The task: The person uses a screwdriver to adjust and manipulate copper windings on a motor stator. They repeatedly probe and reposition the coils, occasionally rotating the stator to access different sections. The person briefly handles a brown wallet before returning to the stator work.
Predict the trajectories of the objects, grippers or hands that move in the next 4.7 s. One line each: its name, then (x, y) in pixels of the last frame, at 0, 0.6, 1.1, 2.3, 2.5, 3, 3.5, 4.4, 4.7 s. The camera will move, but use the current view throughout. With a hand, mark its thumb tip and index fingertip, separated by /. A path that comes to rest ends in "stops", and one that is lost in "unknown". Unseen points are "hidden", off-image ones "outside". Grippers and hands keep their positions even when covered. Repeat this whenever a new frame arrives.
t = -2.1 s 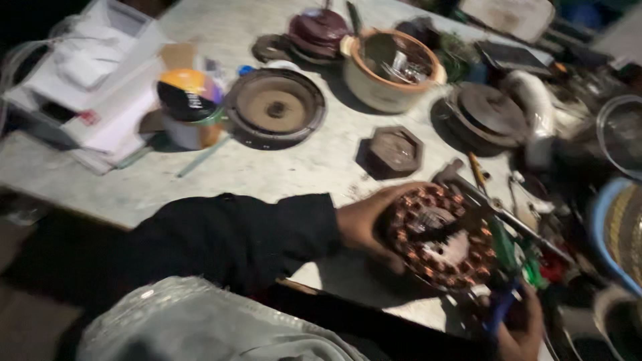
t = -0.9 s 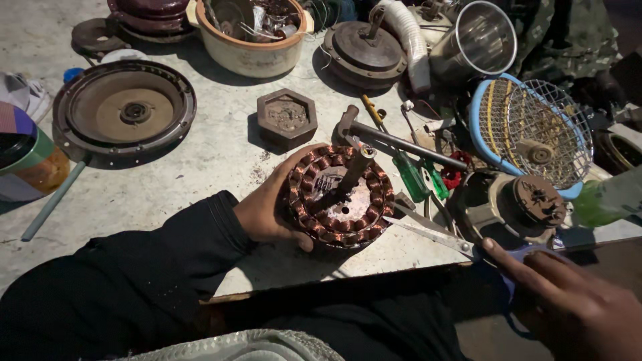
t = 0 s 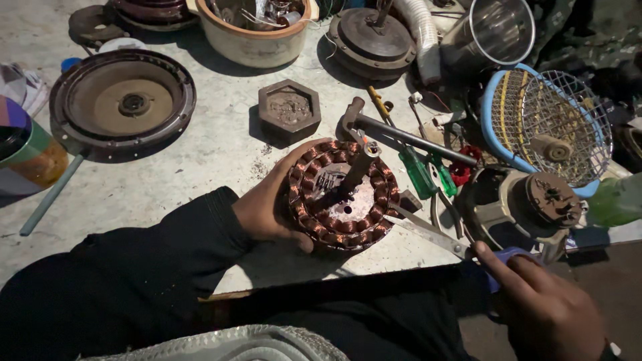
copper-wound motor stator: (343, 196) (359, 184) (358, 188) (336, 187) (338, 191) (336, 184) (346, 184) stops
blue-handled scissors: (467, 252) hidden hidden (480, 265) (474, 271) (464, 263) (457, 257) (453, 262) (469, 269)
left hand: (307, 255)/(316, 141) (324, 231)/(327, 131) (322, 240)/(334, 135) (307, 244)/(324, 134) (306, 250)/(319, 136) (305, 244)/(319, 131) (315, 243)/(316, 132) (315, 245)/(325, 131) (313, 245)/(327, 133)

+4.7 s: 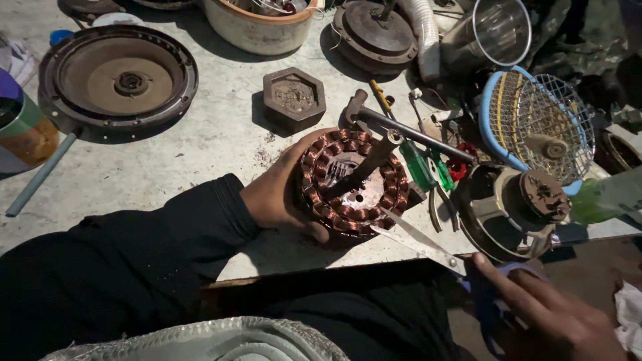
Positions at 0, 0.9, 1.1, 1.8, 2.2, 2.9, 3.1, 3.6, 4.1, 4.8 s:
copper-wound motor stator: (353, 183) (363, 191) (357, 185) (348, 174) (349, 169) (360, 174) (362, 175) stops
blue-handled scissors: (461, 269) (454, 279) (434, 269) (415, 215) (459, 247) (478, 261) (479, 265) (444, 272) (434, 264) (466, 269)
left hand: (323, 242)/(337, 130) (348, 252)/(326, 138) (339, 247)/(320, 133) (342, 232)/(318, 130) (339, 224)/(315, 124) (347, 229)/(315, 132) (339, 234)/(316, 137) (337, 235)/(319, 135) (334, 237)/(317, 136) (339, 237)/(321, 140)
right hand: (498, 320)/(481, 267) (485, 311)/(471, 273) (455, 303)/(446, 261) (391, 244)/(413, 205) (453, 284)/(464, 234) (519, 317)/(494, 259) (526, 321)/(495, 271) (454, 312)/(462, 264) (449, 301)/(443, 256) (507, 312)/(478, 269)

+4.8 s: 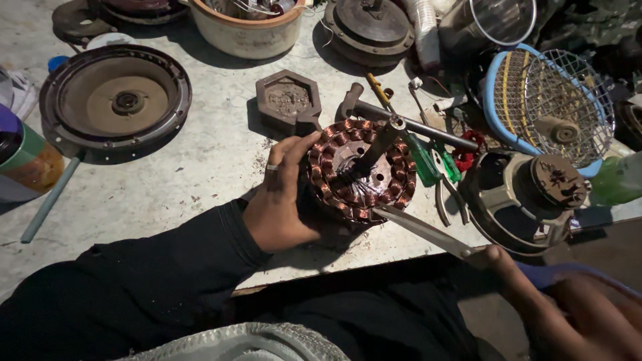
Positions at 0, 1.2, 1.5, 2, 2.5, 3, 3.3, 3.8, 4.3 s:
blue-handled scissors: (475, 257) (419, 181) (418, 198) stops
green screwdriver with yellow collar: (449, 165) (449, 165) (448, 164) (446, 168) (471, 217) (435, 228) (435, 231) (425, 232) (386, 239)
left hand: (342, 231)/(312, 134) (336, 243)/(350, 197) (336, 243)/(352, 200) (332, 230)/(349, 204) (338, 236)/(344, 195) (341, 239)/(356, 212) (340, 240)/(357, 214) (342, 243)/(356, 211) (347, 219)/(355, 204)
right hand: (525, 299)/(491, 256) (422, 207)/(414, 177) (455, 170)/(454, 165) (442, 177)/(459, 160) (483, 241)/(479, 197) (476, 257)/(428, 211) (474, 262)/(444, 220) (460, 266)/(424, 217) (394, 258)/(389, 224)

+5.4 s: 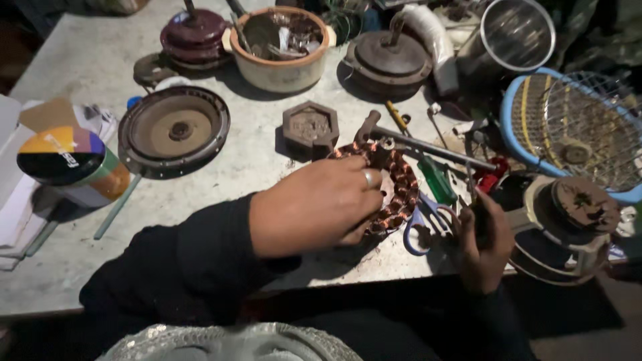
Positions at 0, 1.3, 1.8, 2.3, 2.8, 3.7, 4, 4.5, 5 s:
copper-wound motor stator: (375, 189) (377, 194) (370, 192) (374, 193) (373, 192) (368, 186) (362, 186) (356, 191) (362, 188)
green screwdriver with yellow collar: (476, 209) (469, 220) (463, 235) (428, 234) (418, 220) (381, 235) (381, 247) (420, 229) (457, 211)
left hand: (356, 228)/(360, 210) (351, 231)/(362, 219) (358, 226)/(365, 206) (338, 221)/(346, 209) (337, 218)/(339, 212) (336, 220)/(334, 207) (320, 219)/(344, 209) (330, 237)/(336, 217) (348, 219)/(349, 204)
right hand: (467, 212)/(477, 192) (459, 222)/(471, 203) (452, 241)/(461, 216) (455, 255)/(426, 221) (454, 241)/(415, 211) (396, 260)/(383, 231) (379, 268)/(376, 234) (418, 259)/(419, 232) (450, 223)/(460, 203)

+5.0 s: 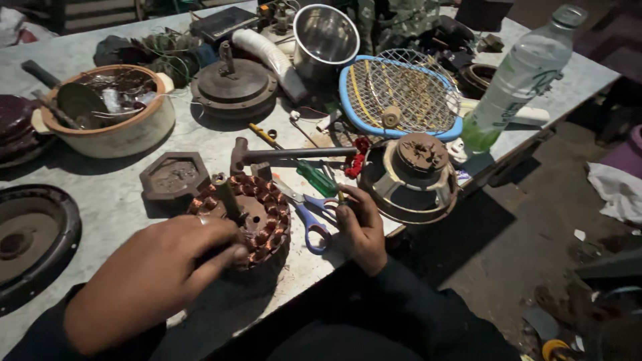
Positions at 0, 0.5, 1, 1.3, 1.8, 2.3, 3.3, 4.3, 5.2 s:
green screwdriver with yellow collar: (341, 198) (344, 209) (348, 201) (350, 200) (349, 203) (346, 207) (346, 206) (343, 209) (341, 210)
left hand: (233, 258)/(231, 241) (227, 262)/(228, 236) (183, 254)/(186, 223) (198, 255)/(211, 239) (217, 264)/(223, 261) (221, 273)/(214, 251) (218, 269)/(224, 243) (198, 259)/(216, 238) (213, 260)/(224, 212)
right hand: (340, 211)/(340, 189) (345, 216)/(347, 195) (348, 212)/(350, 193) (351, 212)/(352, 194) (350, 215)/(350, 197) (348, 219)/(348, 200) (348, 219)/(348, 200) (345, 221)/(346, 202) (343, 223)/(342, 204)

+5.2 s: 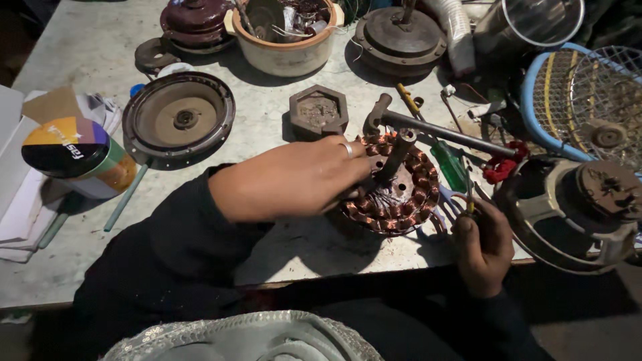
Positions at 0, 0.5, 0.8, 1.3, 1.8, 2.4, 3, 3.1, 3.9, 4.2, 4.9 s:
green screwdriver with yellow collar: (469, 206) (471, 205) (470, 207) (468, 206) (466, 207) (464, 206) (467, 206) (466, 205) (426, 235) (397, 221) (391, 203)
left hand: (344, 197)/(374, 158) (363, 204)/(360, 186) (367, 210)/(369, 190) (328, 173)/(319, 155) (340, 197)/(333, 182) (347, 200)/(341, 183) (353, 200)/(341, 184) (355, 202)/(342, 186) (339, 194)/(332, 177) (340, 196)/(334, 184) (333, 200)/(331, 177)
right hand: (466, 220)/(474, 200) (467, 220)/(475, 200) (467, 221)/(476, 201) (465, 222)/(473, 202) (464, 222)/(472, 202) (462, 220)/(469, 198) (464, 222)/(473, 201) (463, 221)/(472, 200) (445, 266)/(438, 232) (417, 253)/(394, 212) (427, 241)/(400, 205)

